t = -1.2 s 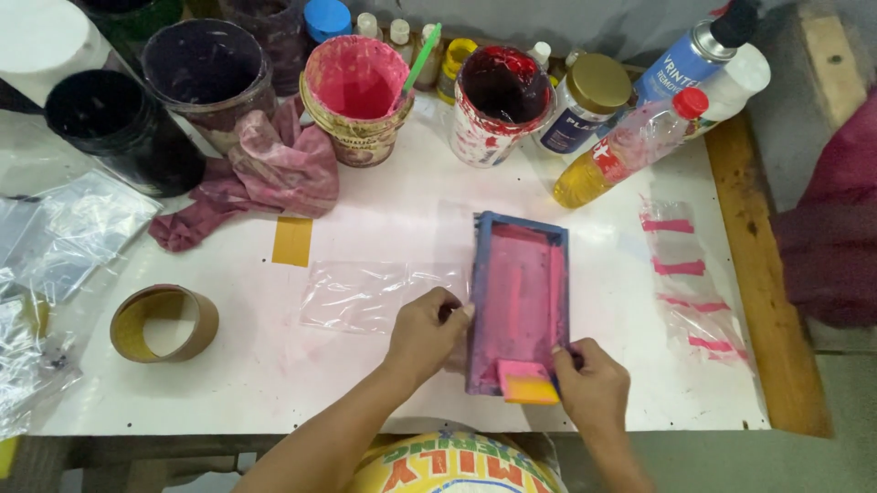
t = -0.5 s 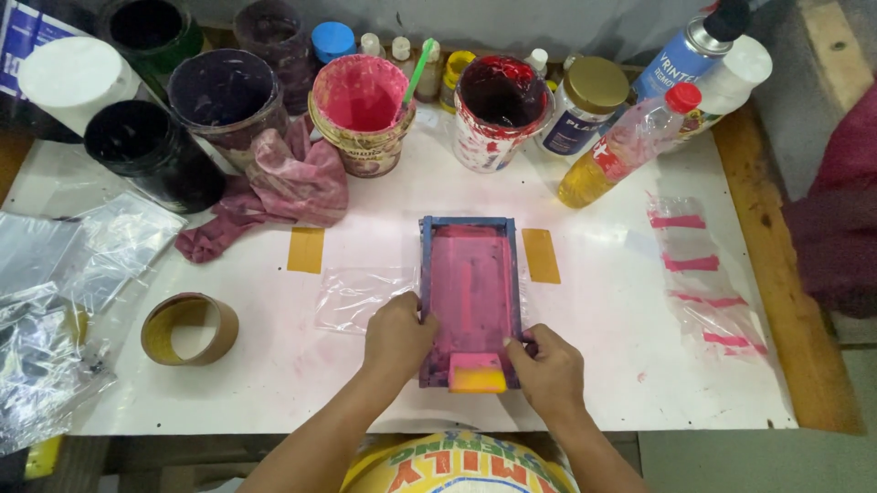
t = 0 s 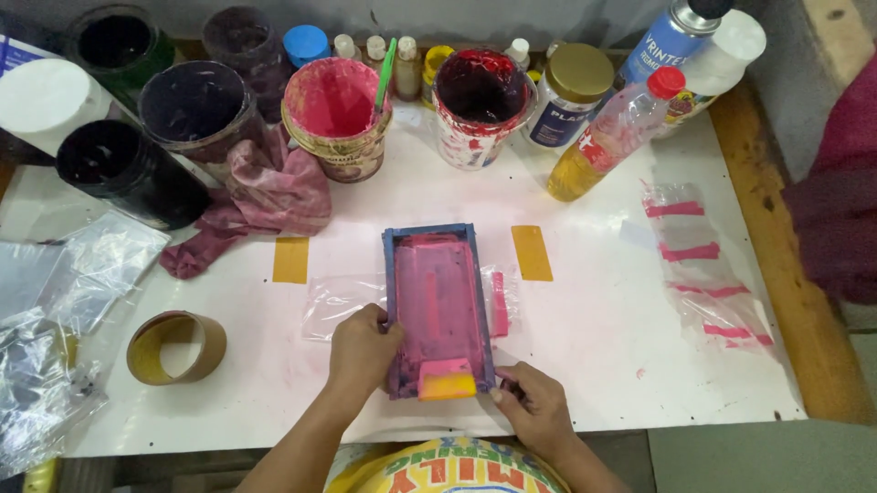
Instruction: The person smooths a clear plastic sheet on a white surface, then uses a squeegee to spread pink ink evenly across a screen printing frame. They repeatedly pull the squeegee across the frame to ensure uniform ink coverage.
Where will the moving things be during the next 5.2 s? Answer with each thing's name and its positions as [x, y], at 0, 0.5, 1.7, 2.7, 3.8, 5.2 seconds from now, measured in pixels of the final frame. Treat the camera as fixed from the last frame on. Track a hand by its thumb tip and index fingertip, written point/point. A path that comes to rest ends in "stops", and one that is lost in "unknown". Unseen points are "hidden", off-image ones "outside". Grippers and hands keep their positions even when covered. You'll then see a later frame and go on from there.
blue screen printing frame with pink mesh and squeegee: [437, 311] [453, 302] [446, 303] [449, 303] [439, 303] [450, 301]
left hand: [393, 328]/[390, 329] [412, 314]/[409, 320] [407, 318]/[405, 322] [410, 317]/[406, 325] [401, 318]/[398, 324] [411, 315]/[408, 323]
right hand: [495, 390]/[491, 373] [510, 380]/[505, 366] [504, 381]/[503, 366] [504, 378]/[500, 366] [498, 383]/[498, 365] [505, 374]/[502, 363]

